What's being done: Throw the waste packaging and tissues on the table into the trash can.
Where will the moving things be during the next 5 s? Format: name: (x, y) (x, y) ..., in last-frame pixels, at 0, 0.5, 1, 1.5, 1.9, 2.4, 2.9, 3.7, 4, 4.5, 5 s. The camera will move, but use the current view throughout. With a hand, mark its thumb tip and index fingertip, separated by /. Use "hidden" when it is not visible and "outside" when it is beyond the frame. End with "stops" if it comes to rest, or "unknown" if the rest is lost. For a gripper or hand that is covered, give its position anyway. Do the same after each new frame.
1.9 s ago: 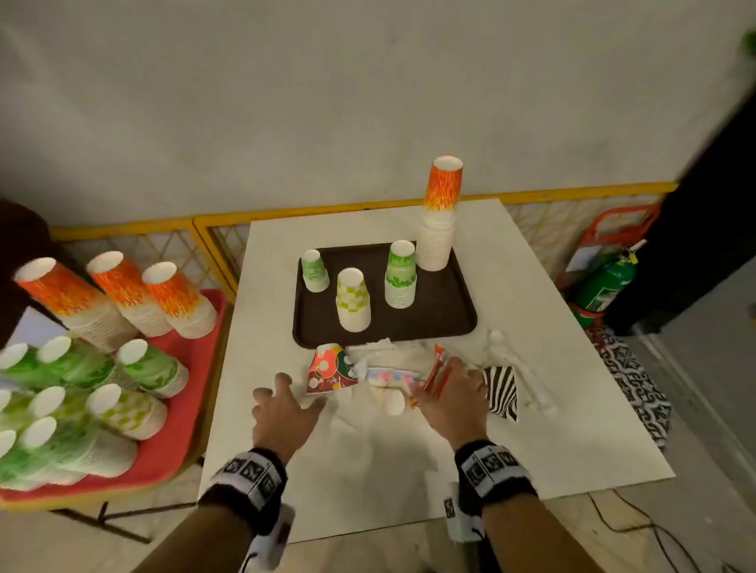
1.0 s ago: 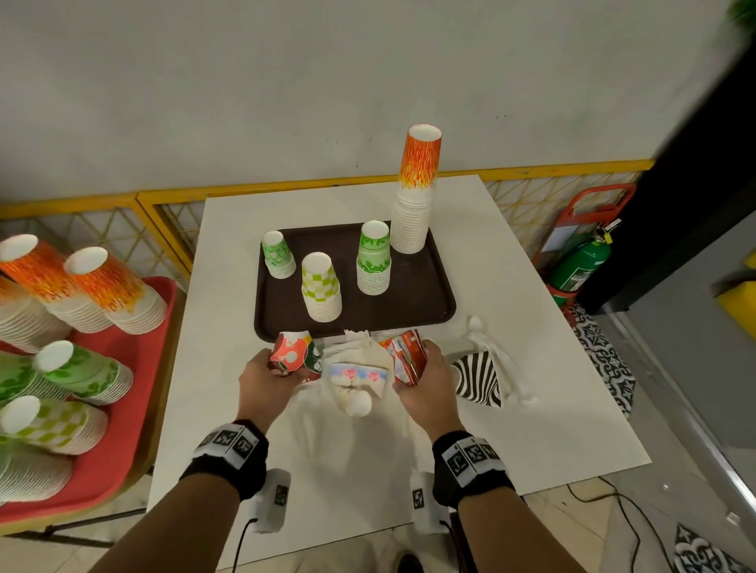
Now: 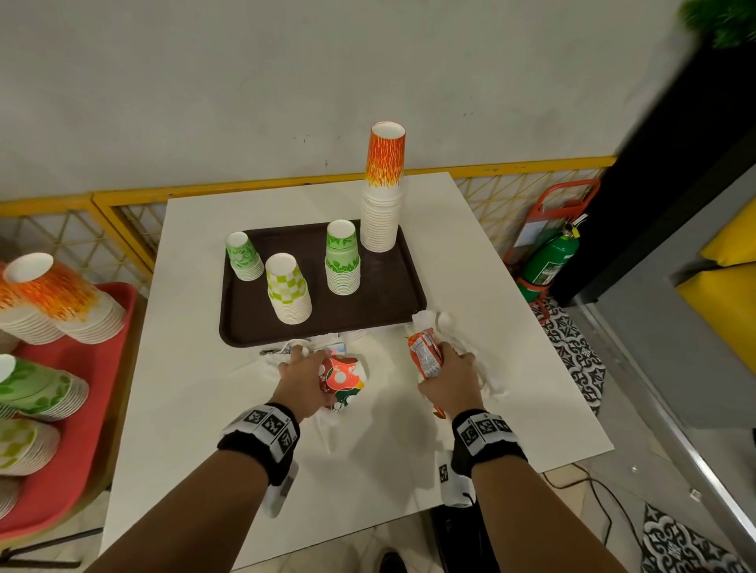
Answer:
crushed red patterned paper cup: (343, 378) (339, 377) (483, 440) (527, 538) (485, 517) (497, 529) hidden hidden hidden hidden hidden
orange snack wrapper: (424, 352) (422, 356) (549, 450) (547, 531) (496, 517) hidden hidden hidden hidden hidden hidden
white packaging with pink and blue print: (335, 350) (332, 355) (473, 411) (511, 505) (475, 495) (485, 509) hidden hidden hidden hidden hidden
long twisted white tissue: (488, 378) (488, 378) (488, 378) (488, 378) (488, 378) (488, 378) (488, 378) (484, 363) (456, 340) (422, 341) (422, 347)
white plastic spoon and fork: (446, 324) (446, 324) (446, 324) (446, 324) (446, 324) (446, 324) (446, 324) (446, 324) (442, 345) (415, 330) (417, 334)
crumpled white tissue with plastic fork: (295, 348) (295, 348) (295, 348) (295, 348) (295, 348) (295, 348) (295, 348) (312, 345) (313, 358) (315, 370) (334, 367)
small blue and silver wrapper: (272, 352) (272, 352) (272, 352) (272, 352) (272, 352) (272, 352) (272, 352) (272, 352) (294, 370) (298, 391) hidden
left hand: (336, 400)/(328, 351) (339, 406)/(331, 376) (476, 471)/(473, 422) (509, 550)/(522, 515) (469, 533)/(479, 500) (488, 561)/(489, 522) (523, 568)/(520, 559) (297, 381)/(275, 353) (284, 394)/(273, 382) (284, 392)/(287, 370) (323, 408)/(309, 383)
right hand: (422, 384)/(435, 354) (414, 382)/(426, 355) (512, 482)/(529, 463) (519, 533)/(526, 525) (477, 534)/(502, 527) outside (518, 571)/(514, 560) (480, 388)/(487, 383) (455, 350)/(459, 353) (425, 367)/(435, 357) (434, 380)/(433, 374)

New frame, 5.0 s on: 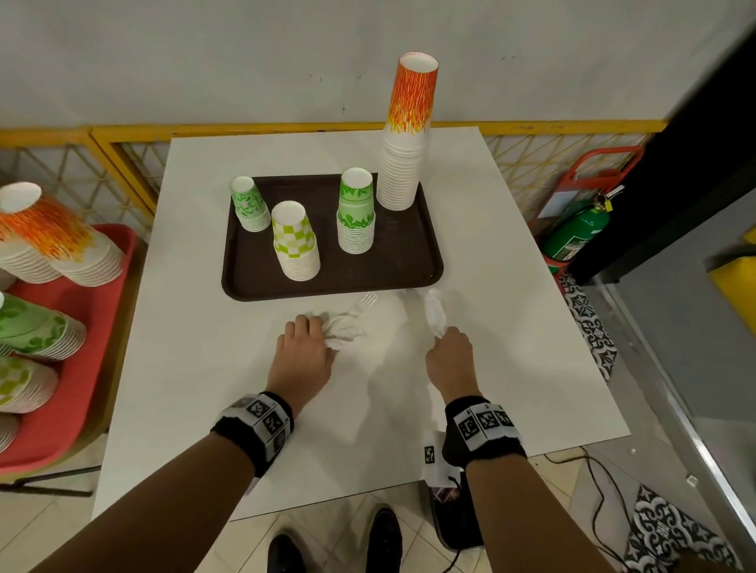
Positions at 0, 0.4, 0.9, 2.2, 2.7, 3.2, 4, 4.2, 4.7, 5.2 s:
long twisted white tissue: (435, 314) (443, 327) (475, 349) (477, 500) hidden hidden hidden hidden hidden hidden
white plastic spoon and fork: (430, 300) (436, 311) (472, 329) hidden hidden hidden hidden hidden hidden hidden
crumpled white tissue with plastic fork: (340, 328) (350, 326) (391, 332) (455, 481) (447, 483) stops
left hand: (326, 369)/(313, 344) (316, 376)/(322, 355) (380, 348)/(375, 341) (479, 510)/(467, 513) (451, 529)/(447, 532) unknown
right hand: (445, 350)/(444, 344) (452, 359)/(450, 352) (477, 378)/(475, 387) (484, 520)/(487, 525) (499, 504)/(495, 508) unknown

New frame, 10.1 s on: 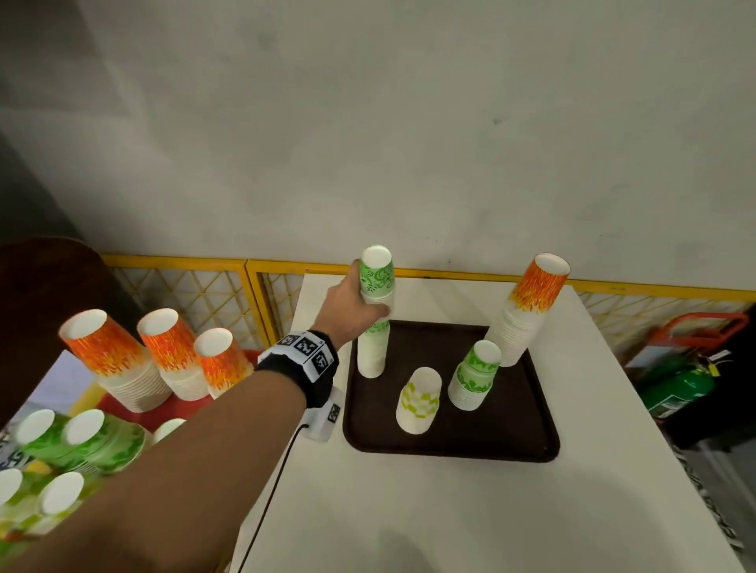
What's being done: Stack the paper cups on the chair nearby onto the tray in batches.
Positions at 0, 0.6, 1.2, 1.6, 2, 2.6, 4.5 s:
short stack of green swirl-patterned cups: outside outside outside outside outside outside (377, 266)

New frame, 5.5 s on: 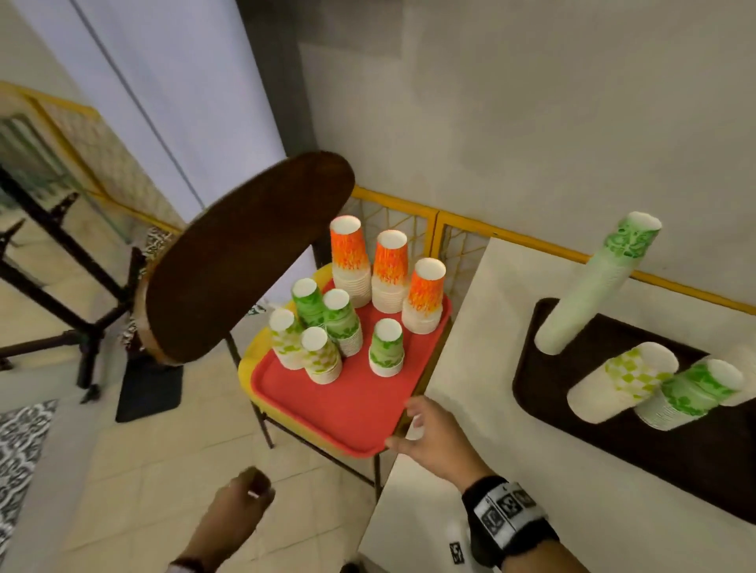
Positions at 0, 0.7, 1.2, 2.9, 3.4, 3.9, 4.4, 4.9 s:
stack of lime checkered cups: (320, 354) (318, 352) (337, 354) (656, 360) stops
stack of lime checkered cups: (287, 338) (285, 331) (281, 339) hidden (696, 334) stops
stack of green leaf-patterned cups: (341, 320) (341, 320) (341, 320) (341, 320) (341, 320) (341, 320) (344, 319) (351, 345)

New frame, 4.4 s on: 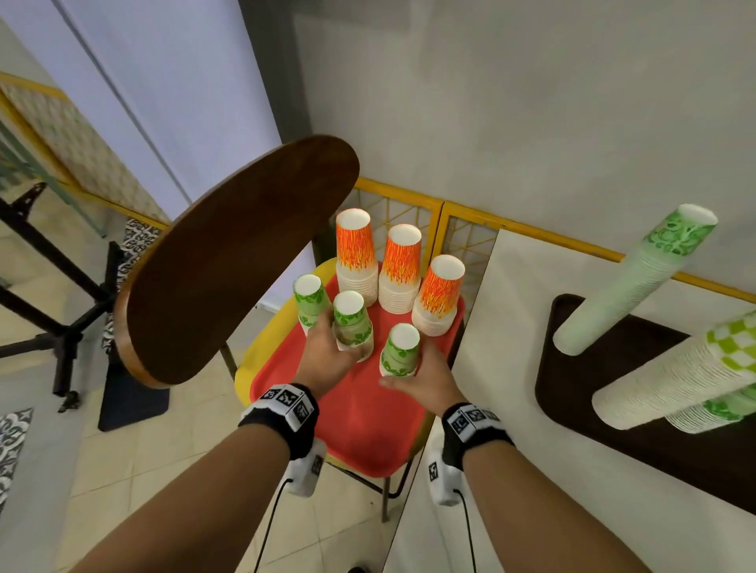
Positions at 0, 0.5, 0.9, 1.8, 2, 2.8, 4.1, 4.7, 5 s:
stack of green leaf-patterned cups: (400, 350) (399, 364) (437, 335) outside outside (747, 395) (747, 395) hidden hidden
stack of green leaf-patterned cups: (352, 324) (360, 352) (372, 312) outside outside hidden outside hidden hidden
stack of green leaf-patterned cups: (312, 302) (312, 302) (312, 302) (312, 302) (312, 302) (312, 302) (312, 302) (314, 308) (324, 313)
left hand: (367, 349)/(344, 313) (379, 380)/(356, 340) (401, 346)/(389, 320) outside outside unknown
right hand: (379, 385)/(404, 337) (383, 394)/(396, 356) (416, 368)/(433, 329) outside outside unknown

